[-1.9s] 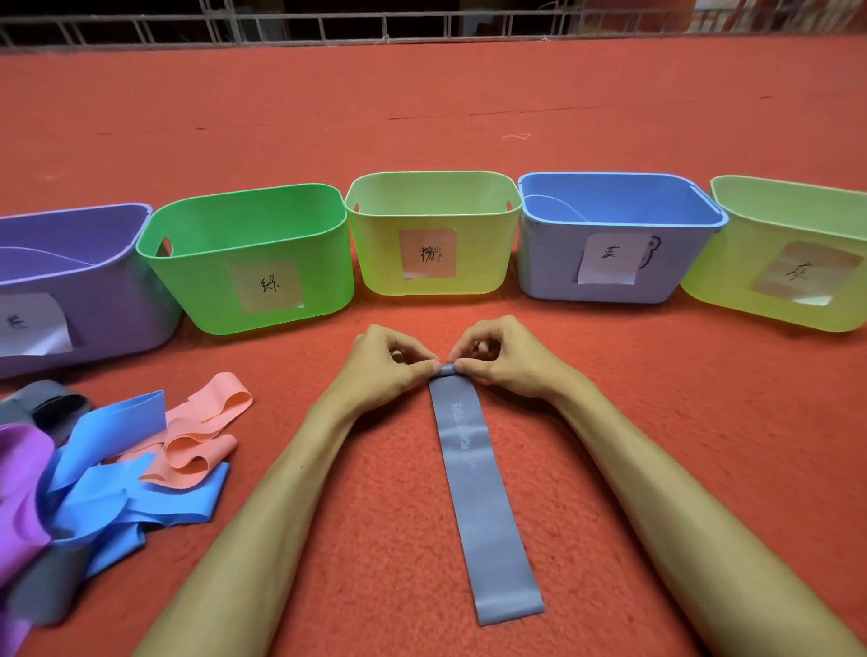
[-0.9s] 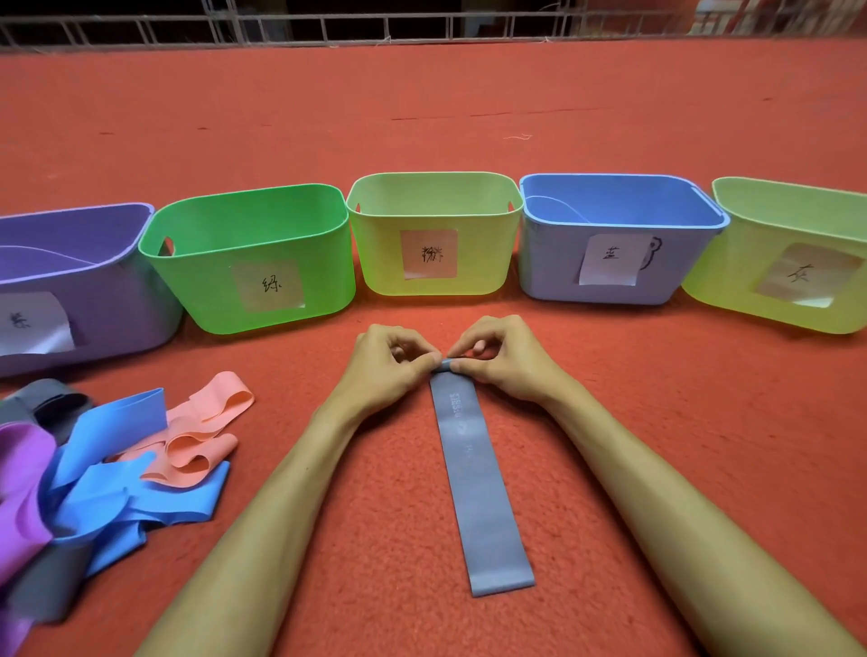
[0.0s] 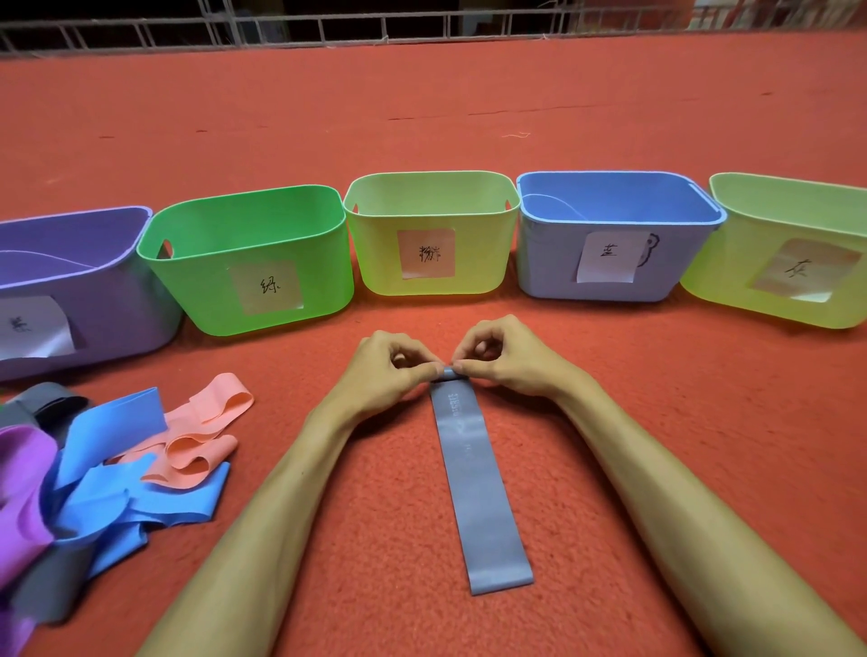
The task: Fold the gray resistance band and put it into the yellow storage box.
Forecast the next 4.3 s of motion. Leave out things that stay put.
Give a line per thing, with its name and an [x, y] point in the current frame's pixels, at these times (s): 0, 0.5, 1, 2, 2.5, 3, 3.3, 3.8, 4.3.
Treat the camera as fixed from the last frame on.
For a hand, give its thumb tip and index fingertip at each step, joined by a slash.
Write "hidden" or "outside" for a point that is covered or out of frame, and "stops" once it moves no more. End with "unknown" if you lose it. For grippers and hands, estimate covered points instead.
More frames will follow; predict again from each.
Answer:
gray resistance band: [475, 477] [474, 475] [470, 460] [464, 441] [464, 442] [460, 431] [459, 427] [458, 421] [456, 416]
left hand: [442, 371]/[446, 368] [441, 380]/[444, 367] [434, 362]/[438, 359] stops
right hand: [456, 368]/[458, 367] [454, 371]/[455, 366] [452, 363]/[449, 360] stops

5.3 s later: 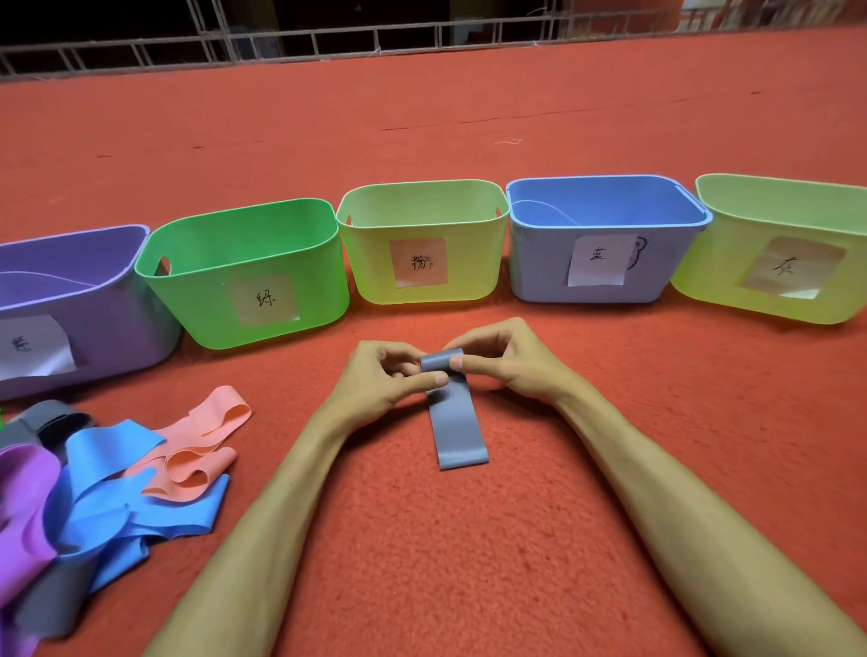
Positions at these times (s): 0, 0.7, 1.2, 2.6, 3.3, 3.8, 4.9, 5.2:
gray resistance band: [454, 409] [451, 404] [444, 397] [439, 383] [440, 368] [436, 357] [439, 338] [508, 304]
left hand: [441, 377]/[437, 369] [439, 377]/[437, 358] [433, 373]/[436, 358] [433, 365]/[440, 369] [431, 355]/[430, 378] [435, 366]/[431, 356] [442, 353]/[437, 338] [516, 315]/[506, 305]
right hand: [453, 361]/[444, 353] [454, 361]/[448, 359] [451, 365]/[448, 356] [451, 379]/[443, 352] [453, 371]/[445, 349] [446, 365]/[439, 353] [451, 341]/[448, 325] [518, 305]/[519, 290]

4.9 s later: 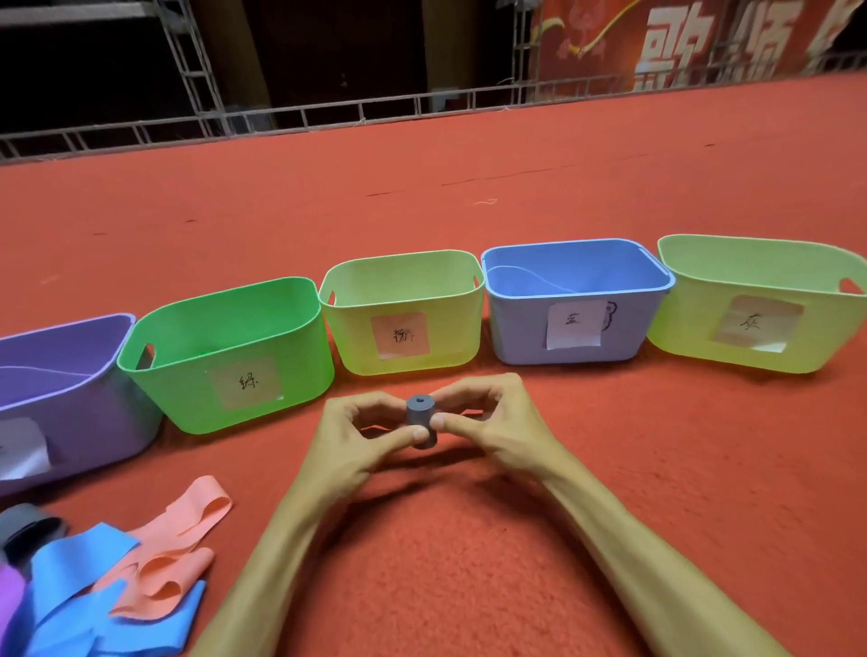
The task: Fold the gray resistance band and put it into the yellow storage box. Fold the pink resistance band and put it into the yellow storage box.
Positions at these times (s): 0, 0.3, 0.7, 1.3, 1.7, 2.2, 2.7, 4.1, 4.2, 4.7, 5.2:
gray resistance band: [421, 419] [486, 383] [741, 240] [705, 280] [709, 289] [733, 278] hidden hidden hidden hidden hidden
pink resistance band: [163, 569] [163, 569] hidden hidden hidden hidden hidden [275, 465] [295, 459] [334, 413] [414, 357]
left hand: [426, 433]/[420, 418] [496, 393]/[485, 381] [721, 261]/[718, 240] [710, 281]/[699, 260] [700, 302]/[701, 281] [701, 257]/[696, 240] [351, 446]/[344, 448] [244, 443]/[259, 427] [263, 422]/[266, 424] [311, 297]/[307, 294] [432, 500]/[422, 509]
right hand: [435, 419]/[431, 402] [497, 380]/[498, 365] [745, 253]/[744, 240] [709, 290]/[711, 280] [716, 305]/[715, 294] [733, 226]/[741, 222] [377, 434]/[378, 431] [289, 437]/[282, 447] [313, 424]/[305, 439] [323, 298]/[319, 294] [370, 157]/[367, 134]

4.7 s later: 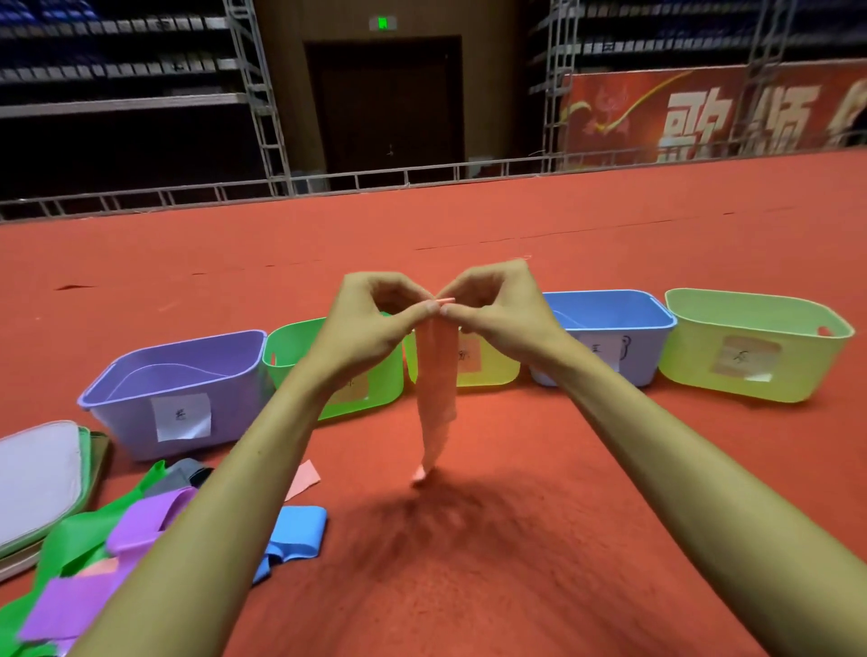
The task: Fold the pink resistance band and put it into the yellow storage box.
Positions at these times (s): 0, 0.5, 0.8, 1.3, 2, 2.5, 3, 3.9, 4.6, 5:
pink resistance band: [436, 386] [489, 353] [507, 406] [495, 506] [477, 511] [475, 520] stops
left hand: [439, 308]/[434, 307] [498, 448]/[490, 455] [530, 517]/[524, 485] [506, 633]/[483, 623] [464, 564]/[463, 609] [473, 409]/[472, 408] [474, 409]/[474, 410] [473, 409]/[474, 417] [477, 422]/[476, 421] [471, 420]/[476, 419]
right hand: [441, 311]/[439, 309] [478, 234]/[480, 224] [494, 288]/[499, 280] [490, 402]/[493, 396] [483, 417]/[484, 409] [484, 415]/[486, 409] [484, 406]/[483, 412] [477, 413]/[479, 415] [480, 419]/[481, 420] [480, 425]/[480, 421]

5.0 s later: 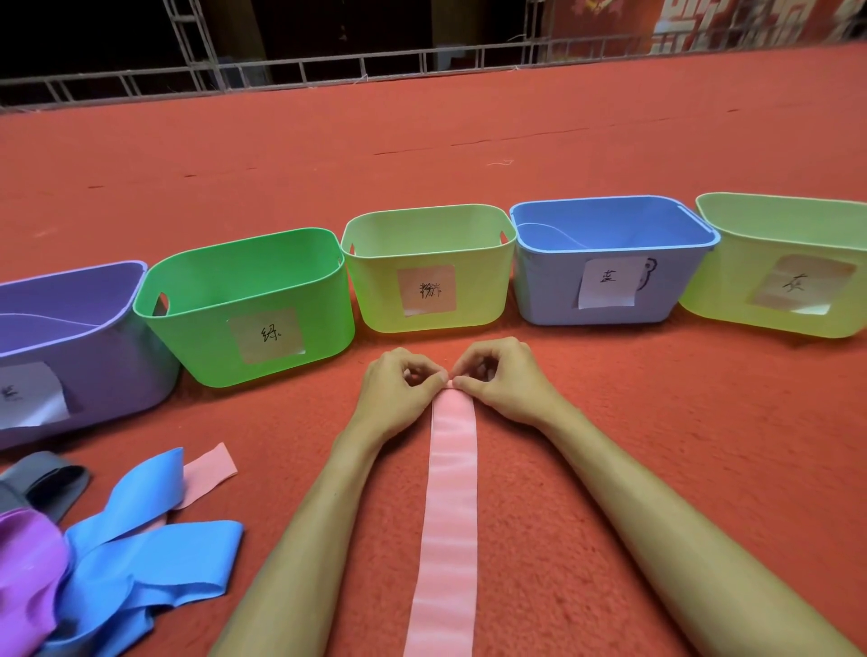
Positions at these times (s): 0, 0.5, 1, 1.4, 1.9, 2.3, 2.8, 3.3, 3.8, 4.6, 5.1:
pink resistance band: [451, 512] [451, 518] [451, 517] [448, 512] [445, 504] [444, 504] [442, 494] [442, 494] [440, 486] [439, 475] [440, 470]
left hand: [443, 378]/[450, 377] [447, 389]/[450, 382] [449, 387]/[447, 386] [443, 389]/[444, 384] [439, 385]/[441, 382] [438, 389]/[442, 382] [428, 391]/[435, 385] [437, 391]/[439, 388] [427, 398]/[442, 385] [431, 392]/[437, 380] [433, 378]/[434, 387]

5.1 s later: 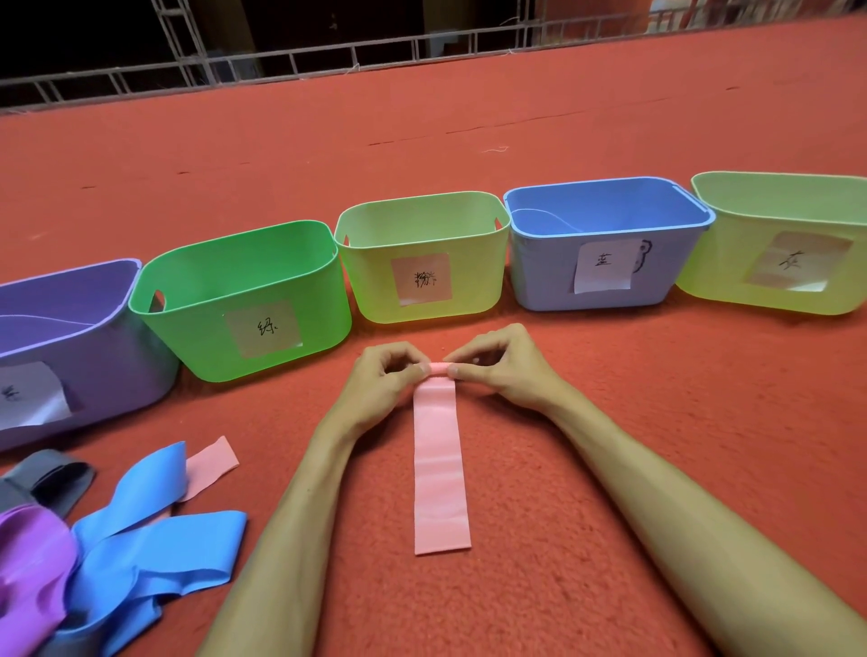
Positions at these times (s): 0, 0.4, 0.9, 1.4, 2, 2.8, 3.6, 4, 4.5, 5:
pink resistance band: [439, 456] [437, 444] [441, 435] [442, 429] [443, 423] [443, 411] [442, 403] [442, 400] [443, 393] [441, 387]

